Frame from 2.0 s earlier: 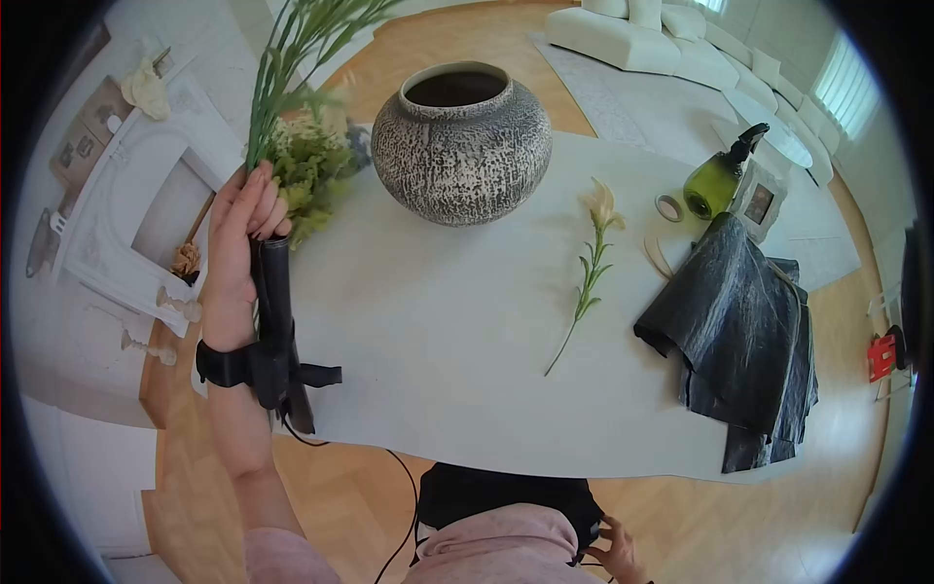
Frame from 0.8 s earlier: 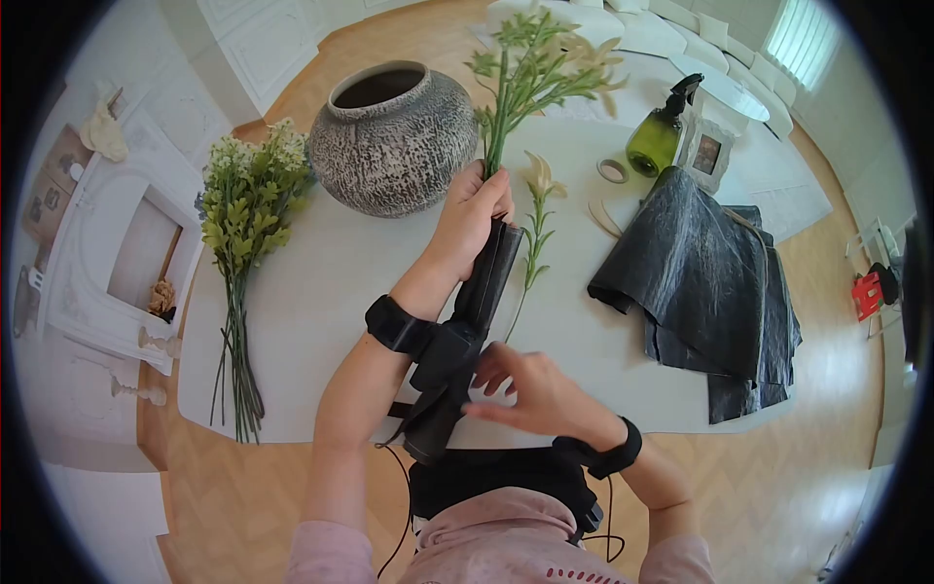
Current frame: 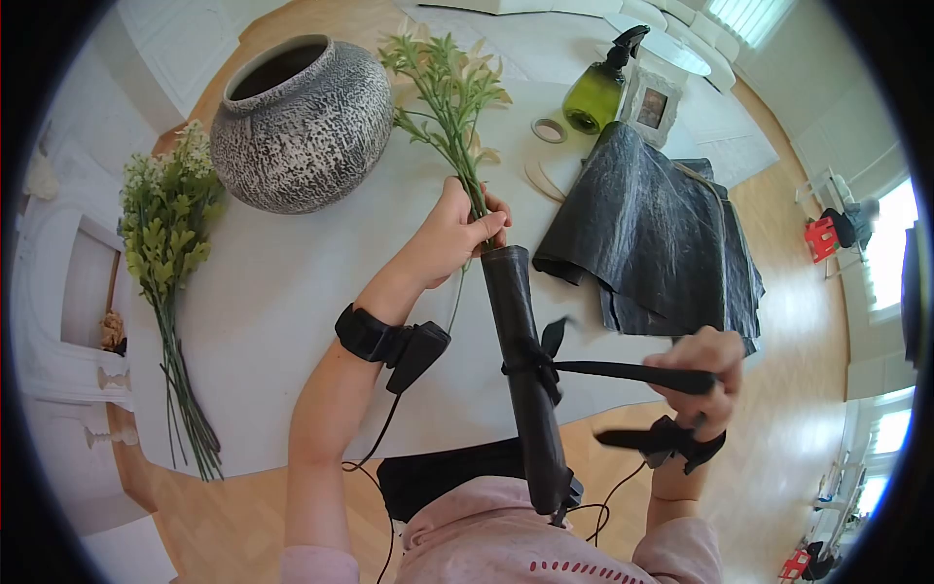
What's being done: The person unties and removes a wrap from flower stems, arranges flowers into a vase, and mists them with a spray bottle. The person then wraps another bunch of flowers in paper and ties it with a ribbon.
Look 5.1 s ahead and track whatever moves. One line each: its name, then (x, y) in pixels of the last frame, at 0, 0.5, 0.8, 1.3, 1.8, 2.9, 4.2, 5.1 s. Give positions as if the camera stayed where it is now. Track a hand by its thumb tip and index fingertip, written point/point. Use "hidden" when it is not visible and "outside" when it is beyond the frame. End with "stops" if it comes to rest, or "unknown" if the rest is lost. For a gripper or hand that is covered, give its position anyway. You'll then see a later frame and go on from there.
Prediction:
black wrapping sheet: (525, 372) (493, 385) (491, 384) (490, 418) (499, 415) (491, 414) (460, 405) (483, 414)
black ribbon: (584, 368) (577, 382) (496, 381) (522, 433) (603, 368) (519, 350) (635, 378) (512, 306)
left hand: (502, 215)/(491, 196) (490, 204)/(484, 191) (490, 207)/(480, 190) (492, 210)/(482, 194) (492, 210)/(484, 200) (492, 210)/(483, 199) (484, 215)/(474, 199) (490, 197)/(487, 187)
right hand: (713, 391)/(687, 399) (766, 359)/(774, 358) (580, 347)/(565, 330) (548, 436)/(549, 412) (773, 286)/(739, 279) (524, 394)/(533, 377) (874, 416)/(882, 383) (522, 360)/(544, 352)

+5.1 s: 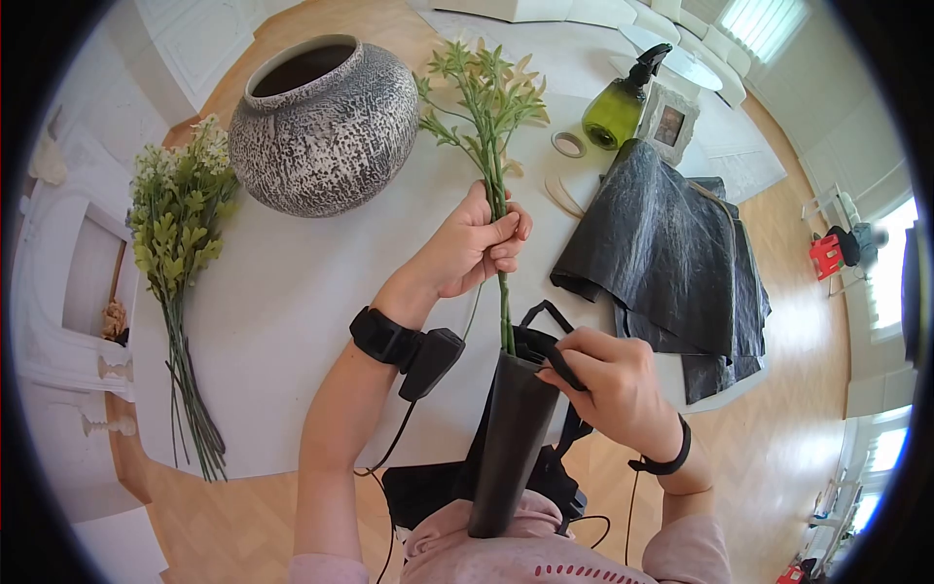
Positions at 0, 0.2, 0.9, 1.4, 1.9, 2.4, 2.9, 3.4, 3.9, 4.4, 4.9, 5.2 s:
bunch of cream lilies: (495, 187) (492, 187) (486, 187) (486, 185) (520, 182) hidden (158, 268) (222, 257) (216, 266) stops
black wrapping sheet: (514, 431) (528, 425) (662, 245) (661, 234) (682, 237) stops
black ribbon: (552, 328) (581, 334) (769, 286) (758, 267) (757, 248) stops
left hand: (518, 213)/(515, 203) (514, 208)/(514, 194) (505, 212)/(505, 196) (506, 208)/(506, 201) (533, 219)/(537, 209) (97, 386)/(110, 291) (171, 305)/(163, 281) (227, 332)/(198, 308) (223, 327)/(163, 304) (202, 333)/(187, 324) (185, 304)/(159, 321) (185, 305)/(164, 304)
right hand: (544, 376)/(566, 369) (607, 386)/(628, 381) (784, 194)/(792, 199) (758, 223)/(767, 203) (673, 263)/(690, 213) (662, 256)/(659, 207) (571, 208)/(550, 149) (363, 110)/(357, 42) (277, 105)/(315, 106) (280, 103)/(323, 110) (281, 113)/(331, 110) (281, 112)/(329, 111)

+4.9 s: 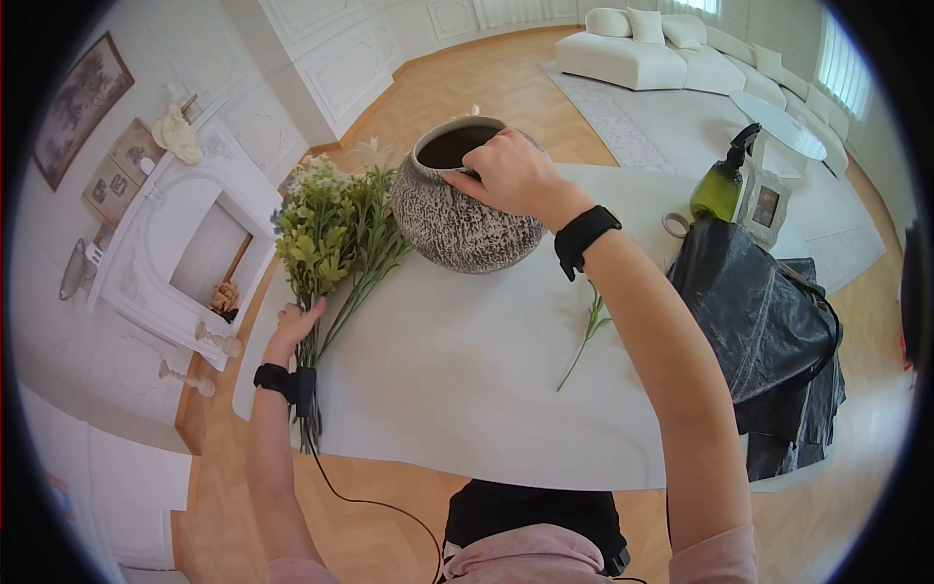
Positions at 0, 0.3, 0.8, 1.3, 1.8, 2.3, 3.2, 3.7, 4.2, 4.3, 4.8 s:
textured gray ceramic vase: (468, 200) (469, 198) (472, 199) (487, 193) (485, 193) (515, 202) (522, 201) stops
white daisy sprig: hidden hidden hidden hidden (310, 222) (181, 79) outside outside (382, 116) (395, 89) (404, 56)
left hand: (324, 302)/(291, 309) (322, 303)/(300, 297) (312, 315)/(295, 299) (321, 321)/(306, 312) (301, 292)/(295, 291) (237, 123)/(248, 125) (479, 95)/(471, 102) (498, 150)/(482, 154) (496, 167)/(485, 159) (493, 166)/(484, 164) (503, 170)/(494, 160)
right hand: (448, 175)/(485, 179) (448, 175)/(483, 179) (450, 175)/(484, 180) (450, 167)/(480, 183) (451, 168)/(485, 178) (476, 177)/(507, 191) (484, 174)/(512, 190) (494, 171)/(509, 170) (509, 174)/(519, 158) (510, 176)/(520, 159) (519, 182)/(529, 152)

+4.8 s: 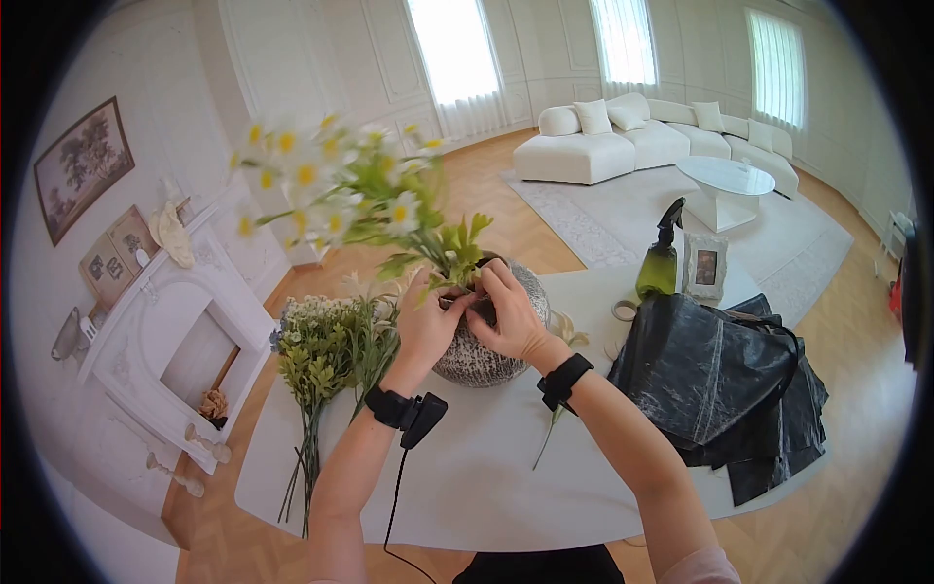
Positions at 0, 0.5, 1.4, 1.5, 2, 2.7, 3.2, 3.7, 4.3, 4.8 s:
white daisy sprig: (382, 212) (434, 206) (388, 229) (381, 249) (369, 250) (364, 258) (360, 264) (383, 259) (508, 247) (524, 254)
white daisy sprig: hidden hidden hidden hidden (306, 374) (140, 202) (268, 133) (287, 162) (315, 241) (240, 301)
left hand: (463, 297)/(455, 290) (464, 301)/(458, 285) (314, 422)/(304, 416) (313, 425)/(304, 421) (303, 401)/(299, 398) (219, 310)/(224, 305) (373, 224)/(387, 214) (459, 305)/(455, 300) (461, 318)/(459, 306) (317, 404)/(318, 386)

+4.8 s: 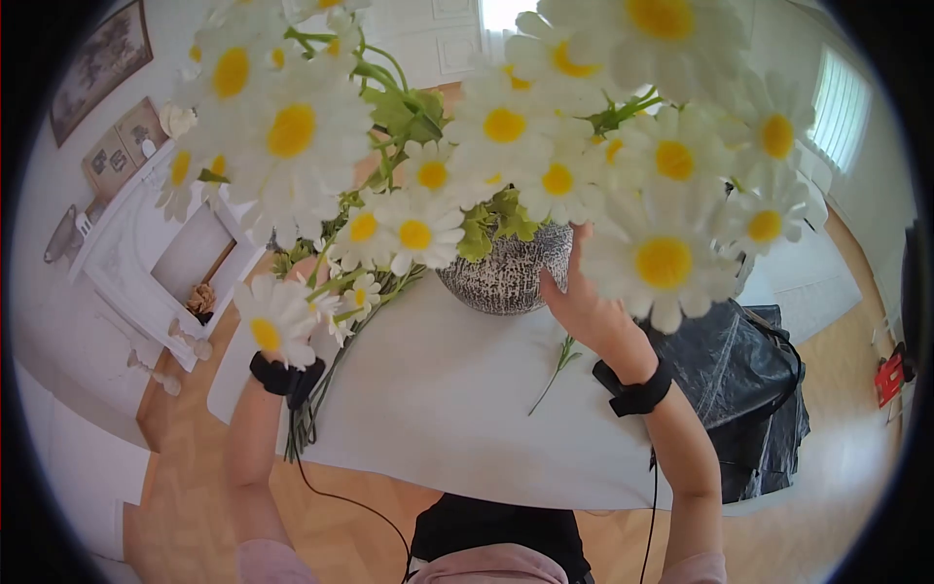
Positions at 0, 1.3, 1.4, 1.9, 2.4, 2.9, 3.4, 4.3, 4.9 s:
blue daisy sprig: hidden (301, 211) (301, 211) (235, 104) (138, 43) (298, 15) (294, 58) (270, 134) (270, 134)
left hand: (310, 306)/(314, 285) (276, 299)/(279, 298) (275, 295)/(278, 295) (239, 240)/(244, 246) (277, 311)/(280, 307) (399, 265)/(402, 252) (467, 234)/(477, 217) (282, 257)/(278, 257) (280, 272)/(278, 273)
right hand: (558, 272)/(570, 222) (528, 325)/(522, 306) (528, 326)/(522, 308) (529, 328)/(522, 309) (511, 340)/(508, 322) (521, 335)/(520, 320) (533, 331)/(532, 315) stops

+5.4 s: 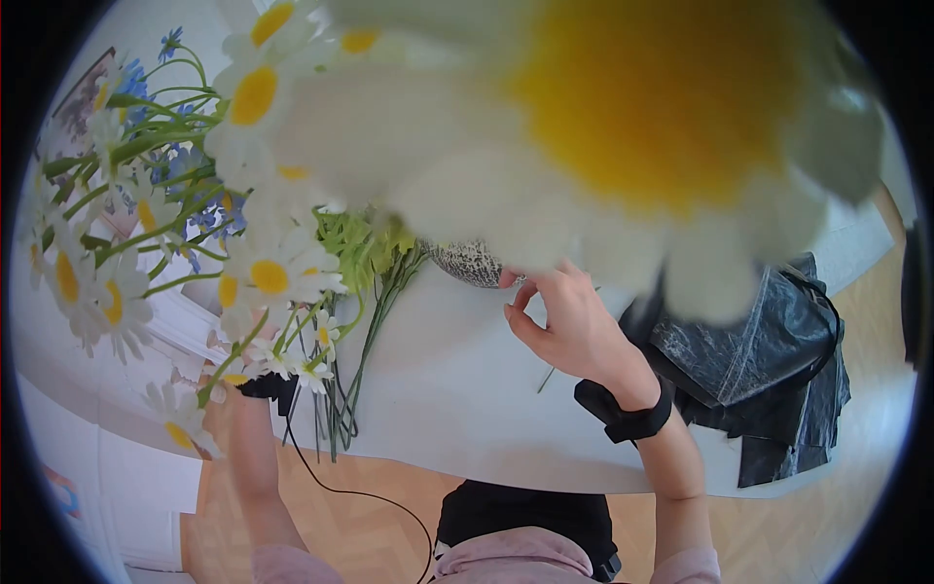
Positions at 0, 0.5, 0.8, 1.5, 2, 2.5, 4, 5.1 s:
white daisy sprig: (555, 117) (555, 117) (555, 117) (555, 117) (555, 117) (555, 117) (687, 103) (701, 115)
white daisy sprig: (161, 248) (161, 248) (161, 248) (161, 248) (161, 248) (161, 248) (444, 107) (472, 99)
blue daisy sprig: (175, 153) (175, 153) (175, 153) (175, 153) (175, 153) (175, 153) (294, 107) (313, 137)
small white flower sprig: (233, 285) (109, 222) (59, 180) (262, 105) (227, 63) (251, 143) (223, 143) (205, 194)
left hand: (278, 276)/(280, 275) (268, 256)/(266, 256) (280, 364)/(276, 356) (327, 348)/(323, 341) (450, 216)/(439, 218) (463, 206)/(459, 203) (461, 224)/(457, 205) (339, 338)/(329, 335)
right hand: (520, 312)/(512, 290) (520, 311)/(513, 290) (517, 315)/(511, 293) (516, 319)/(508, 298) (517, 317)/(509, 297) (548, 265)/(582, 184) (505, 209)/(507, 181) (512, 311)/(503, 310)

